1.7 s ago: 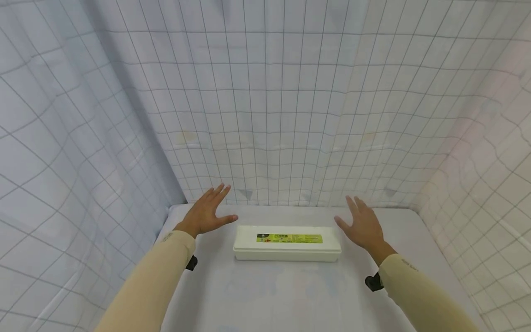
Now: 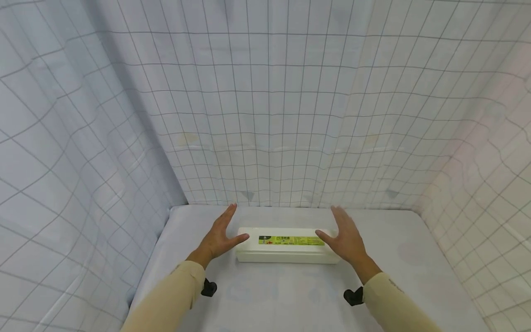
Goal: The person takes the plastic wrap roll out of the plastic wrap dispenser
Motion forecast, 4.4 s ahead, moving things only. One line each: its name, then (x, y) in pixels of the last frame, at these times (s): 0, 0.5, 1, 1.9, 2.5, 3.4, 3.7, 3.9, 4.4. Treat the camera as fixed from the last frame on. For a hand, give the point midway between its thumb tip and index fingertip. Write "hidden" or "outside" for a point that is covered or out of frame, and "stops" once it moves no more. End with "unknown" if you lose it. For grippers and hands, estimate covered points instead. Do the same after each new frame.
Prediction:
right hand: (316, 220) (306, 227) (296, 232) (281, 241) (282, 244) stops

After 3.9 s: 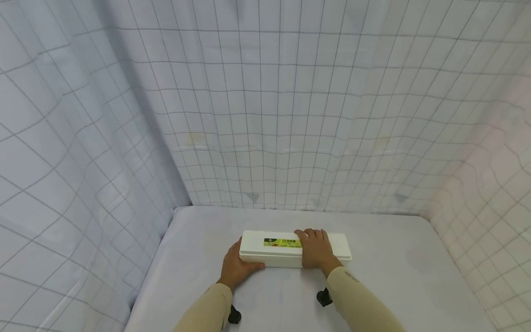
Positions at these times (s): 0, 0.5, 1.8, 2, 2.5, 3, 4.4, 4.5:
white dispenser lid with green label: (295, 243) (295, 243) (296, 239) (298, 236) (301, 235) (308, 236) (332, 242) (335, 243)
right hand: (291, 245) (292, 246) (291, 243) (292, 242) (294, 239) (300, 239) (325, 244) (327, 245)

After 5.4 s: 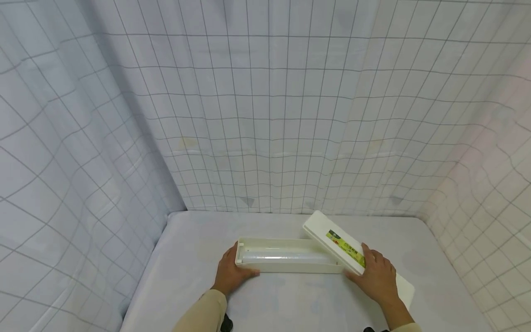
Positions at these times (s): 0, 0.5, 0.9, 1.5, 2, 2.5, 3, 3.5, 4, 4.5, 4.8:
white dispenser lid with green label: (356, 256) (376, 262) (391, 272) (413, 283) (425, 289) (430, 294) stops
right hand: (346, 258) (365, 265) (380, 274) (401, 287) (413, 295) (416, 301) (414, 297) (412, 283) (395, 263) (365, 251) (357, 243)

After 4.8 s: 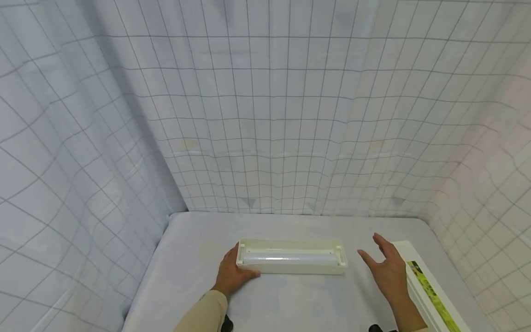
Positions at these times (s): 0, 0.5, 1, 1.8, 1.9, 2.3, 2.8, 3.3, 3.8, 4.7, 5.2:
right hand: (358, 243) (329, 244) (313, 250) (301, 258) (300, 259) (299, 262) (298, 262) (298, 260) (298, 261) (299, 256) (301, 255)

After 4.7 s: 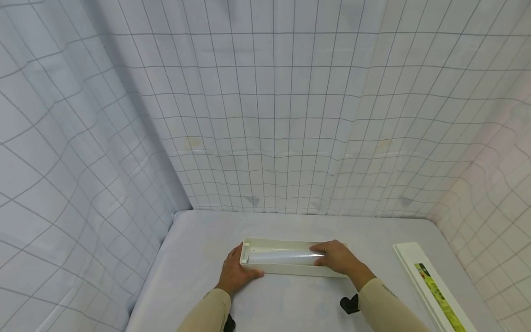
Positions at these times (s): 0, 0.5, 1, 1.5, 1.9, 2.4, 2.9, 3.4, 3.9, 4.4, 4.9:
plastic wrap roll: (295, 256) (296, 256) (300, 254) (304, 249) (309, 245) (321, 241) (334, 240) (352, 241) (368, 251) (377, 262) (377, 263)
right hand: (303, 257) (305, 256) (311, 254) (316, 252) (321, 249) (332, 247) (341, 249) (358, 253) (372, 265) (384, 277) (386, 280)

